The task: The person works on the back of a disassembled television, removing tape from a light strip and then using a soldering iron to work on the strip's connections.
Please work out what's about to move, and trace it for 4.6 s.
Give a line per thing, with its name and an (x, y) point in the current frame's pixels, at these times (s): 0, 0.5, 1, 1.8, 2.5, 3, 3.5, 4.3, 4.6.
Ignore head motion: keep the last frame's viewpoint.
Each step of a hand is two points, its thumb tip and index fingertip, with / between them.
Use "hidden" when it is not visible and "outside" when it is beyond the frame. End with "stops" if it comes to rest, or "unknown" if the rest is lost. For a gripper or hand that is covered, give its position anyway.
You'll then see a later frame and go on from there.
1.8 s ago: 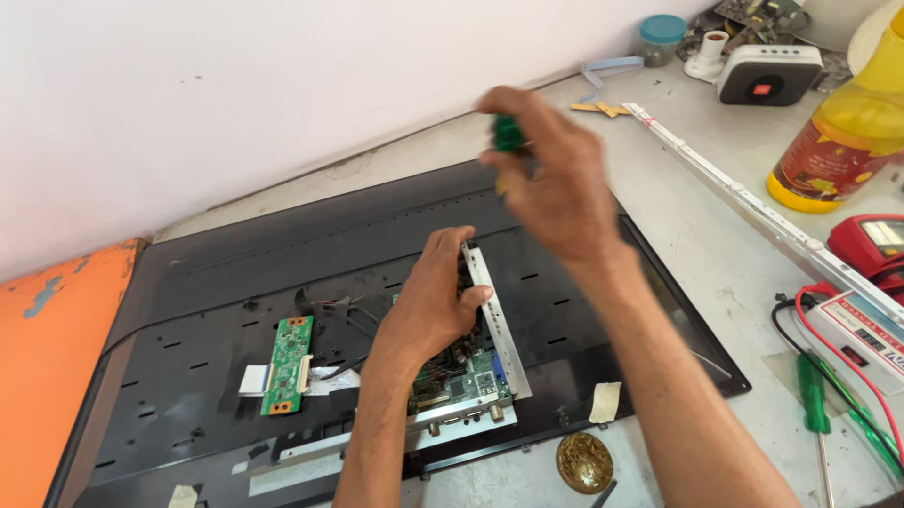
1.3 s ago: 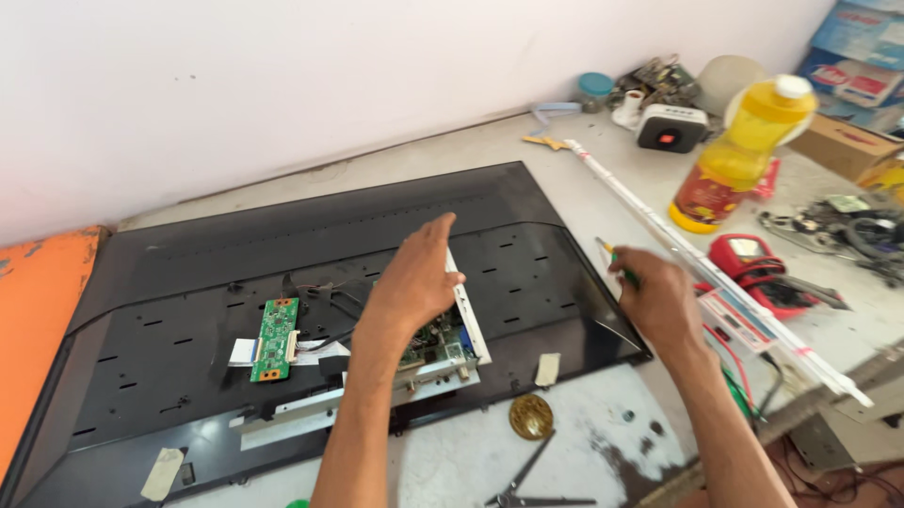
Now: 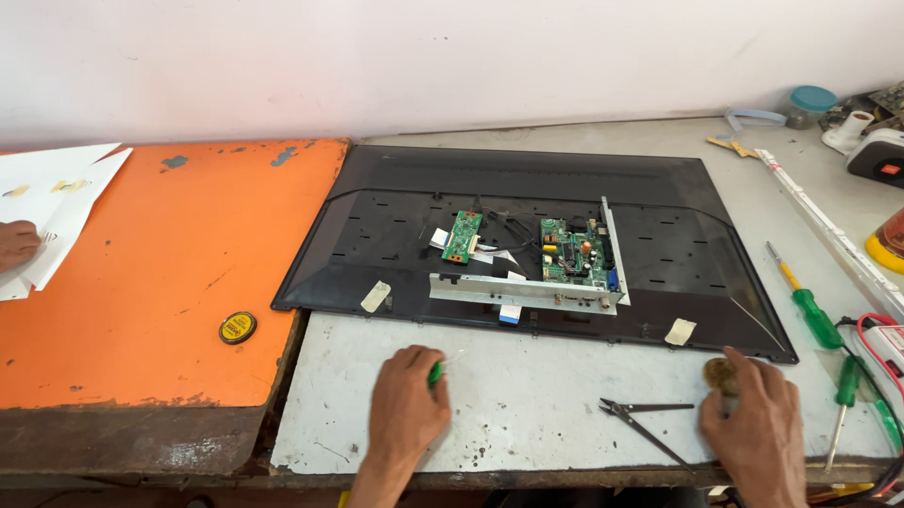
black TV back panel: (525, 247) (525, 247) (525, 247) (515, 241) (517, 218) (531, 160) (549, 111) (553, 51) (572, 44)
green solder spool: (435, 373) (370, 389) (361, 387) (348, 384) stops
round open flux tin: (722, 374) (790, 356) stops
black wire cutters: (638, 419) (638, 419) (681, 399) (731, 396) stops
left hand: (444, 379)/(441, 362) (378, 388)/(374, 359) (392, 319)/(393, 298) (315, 277)/(299, 270) (272, 220)/(262, 223) (212, 110)/(208, 148) (201, 99)/(194, 90) (178, 4)/(202, 73) outside/(229, 36)
right hand: (714, 398)/(735, 351) (704, 398)/(704, 363) (695, 425)/(684, 398) (765, 316)/(772, 287) (835, 254)/(842, 236) outside outside outside outside

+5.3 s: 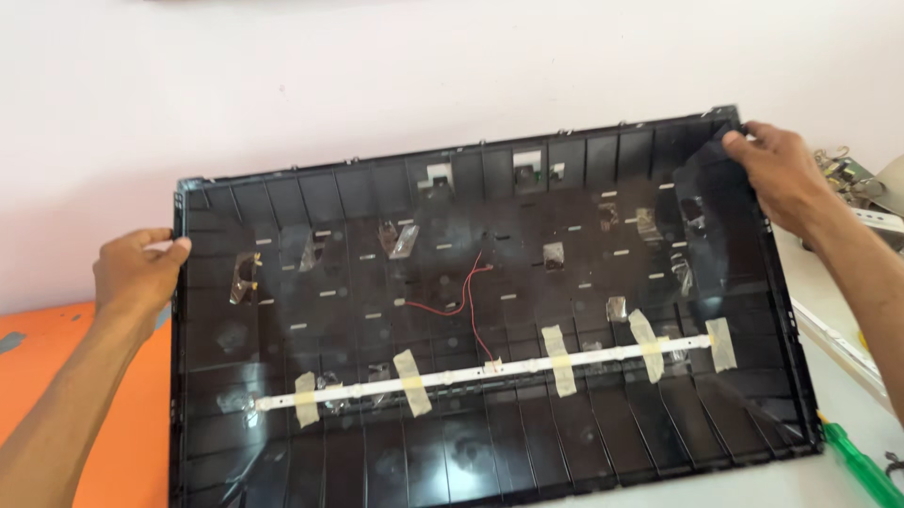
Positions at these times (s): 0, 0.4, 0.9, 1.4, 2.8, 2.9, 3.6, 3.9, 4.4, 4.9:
black TV back panel: (480, 317) (480, 345) (476, 347) (504, 416) stops
masking tape piece: (412, 382) (412, 382) (412, 382) (412, 382) (412, 382) (412, 382) (409, 486) (408, 492) (411, 505) outside
left hand: (186, 244)/(174, 239) (215, 281)/(203, 259) (229, 302)/(202, 280) outside/(418, 462) outside outside/(391, 473) (401, 413)/(406, 397) (399, 415)/(408, 412) (404, 425)/(405, 423) (398, 476)/(421, 464)
right hand: (733, 139)/(738, 133) (689, 192)/(702, 181) (680, 219)/(703, 182) outside outside outside outside outside stops

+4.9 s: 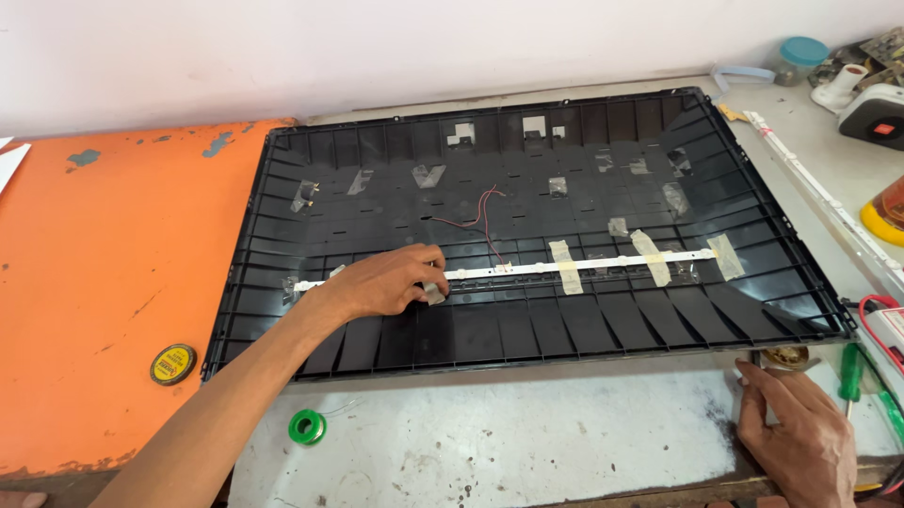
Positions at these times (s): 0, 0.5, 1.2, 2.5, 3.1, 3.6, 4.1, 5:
masking tape piece: (432, 292) (432, 292) (420, 271) (449, 353) (425, 407) (424, 407) (419, 383) hidden
masking tape piece: (336, 272) (336, 272) (336, 272) (336, 272) (330, 296) (334, 297) (329, 301) (381, 363)
left hand: (423, 302)/(442, 295) (431, 298)/(436, 289) (425, 264)/(423, 269) (448, 347)/(432, 317) (334, 273)/(337, 268) (326, 285)/(335, 275) (322, 278)/(319, 279) (359, 365)/(360, 364)
right hand: (756, 384)/(747, 365) (752, 385)/(745, 364) (752, 386)/(743, 365) (460, 374)/(449, 348) (433, 441)/(425, 418) (440, 440)/(426, 419) (440, 397)/(423, 385) (416, 314)/(393, 280)

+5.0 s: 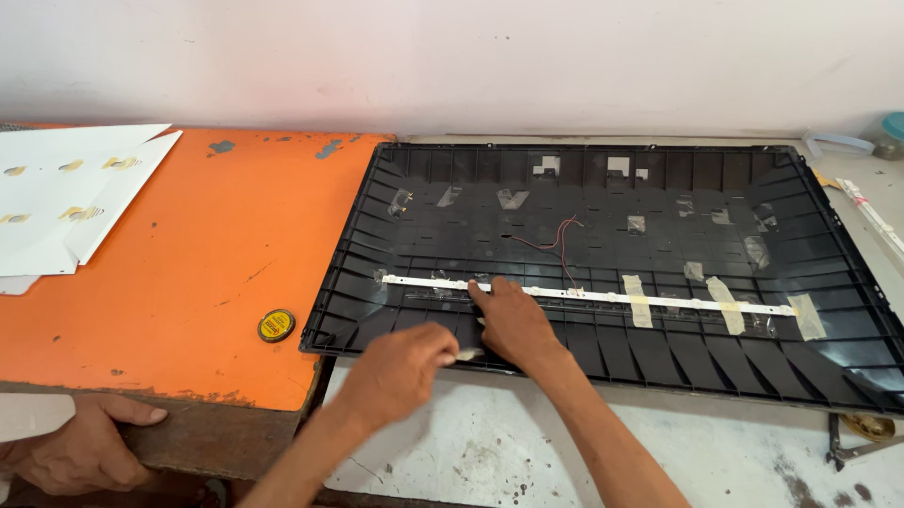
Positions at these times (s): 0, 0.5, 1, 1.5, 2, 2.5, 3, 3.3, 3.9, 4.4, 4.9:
masking tape piece: (465, 354) (497, 374) (530, 431) (561, 404) stops
left hand: (446, 352)/(446, 352) (500, 396)/(500, 388) (515, 434)/(523, 418) (518, 442)/(536, 428) (576, 470)/(570, 417) (625, 292)/(638, 272) (624, 285)/(634, 268) (624, 282)/(634, 265) (625, 284)/(633, 263) (623, 287)/(632, 256) (622, 287)/(631, 254)
right hand: (492, 320)/(475, 285) (510, 409)/(504, 376) (546, 444)/(542, 428) (665, 319)/(651, 303) (644, 280)/(644, 277) (658, 283)/(645, 272) (654, 281)/(645, 275) (653, 279)/(645, 274) (654, 276)/(646, 270) (647, 276)/(647, 274) (656, 274)/(654, 270)

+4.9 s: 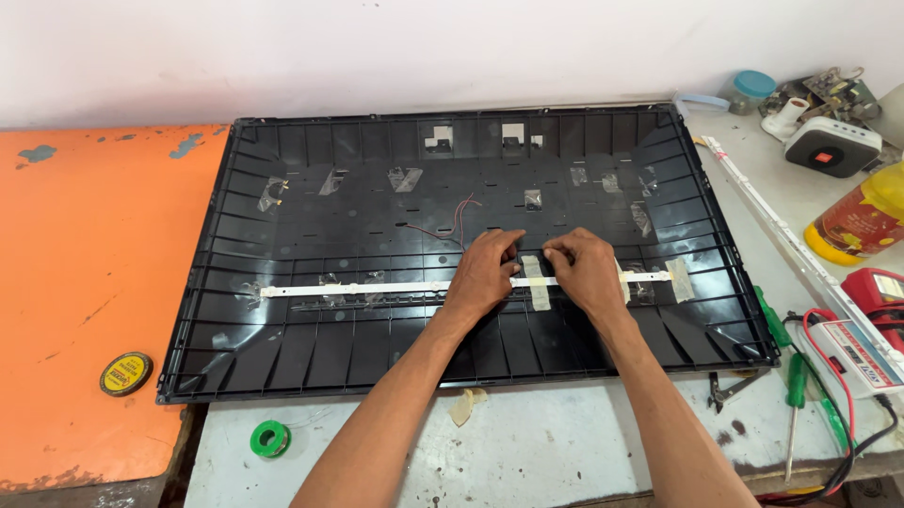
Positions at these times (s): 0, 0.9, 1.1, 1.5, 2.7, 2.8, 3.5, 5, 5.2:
masking tape piece: (537, 282) (537, 282) (535, 282) (535, 282) (542, 280) (546, 282) (546, 451) (566, 434) (566, 434)
left hand: (517, 271)/(521, 236) (516, 270)/(520, 235) (517, 270)/(521, 244) (518, 269)/(519, 248) (521, 281)/(521, 275) (526, 287)/(519, 277) (525, 287)/(518, 280) (515, 289)/(545, 269) (515, 288)/(544, 269)
right hand: (548, 252)/(547, 248) (536, 256)/(539, 254) (541, 249)/(543, 250) (530, 255)/(537, 249) (558, 250)/(556, 260) (560, 257)/(557, 266) (550, 456)/(570, 446) (594, 247)/(584, 244) (590, 236)/(588, 236)

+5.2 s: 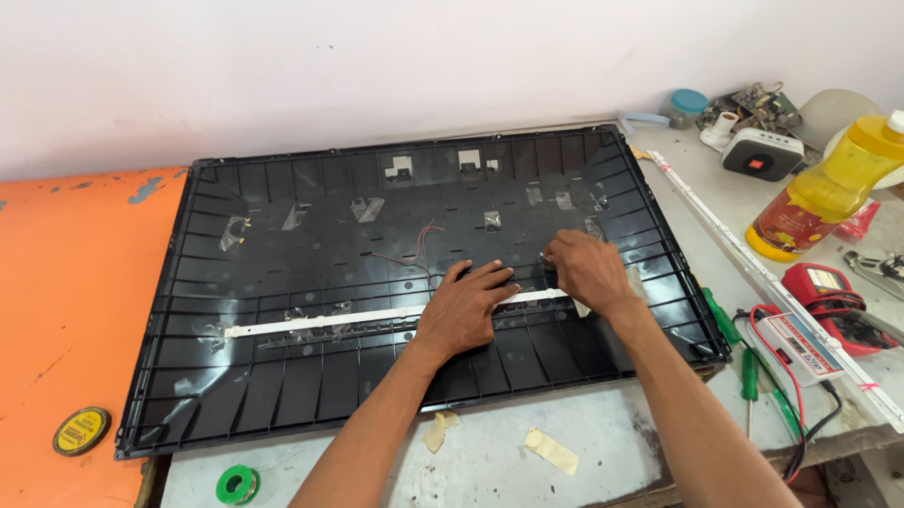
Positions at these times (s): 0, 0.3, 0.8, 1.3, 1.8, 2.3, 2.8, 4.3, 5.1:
clear tape scrap: (547, 258) (588, 237) (593, 232) (606, 221) hidden hidden hidden hidden hidden
clear tape scrap: (492, 220) (492, 220) (492, 220) (492, 220) (492, 220) (503, 218) (577, 202) (573, 199) (587, 198)
right hand: (555, 255)/(553, 255) (594, 230)/(586, 226) (591, 251)/(597, 227) (619, 210)/(614, 212) (538, 218)/(521, 212) (504, 217)/(505, 215) (584, 206)/(581, 193) (577, 203)/(580, 202) (599, 186)/(588, 186)

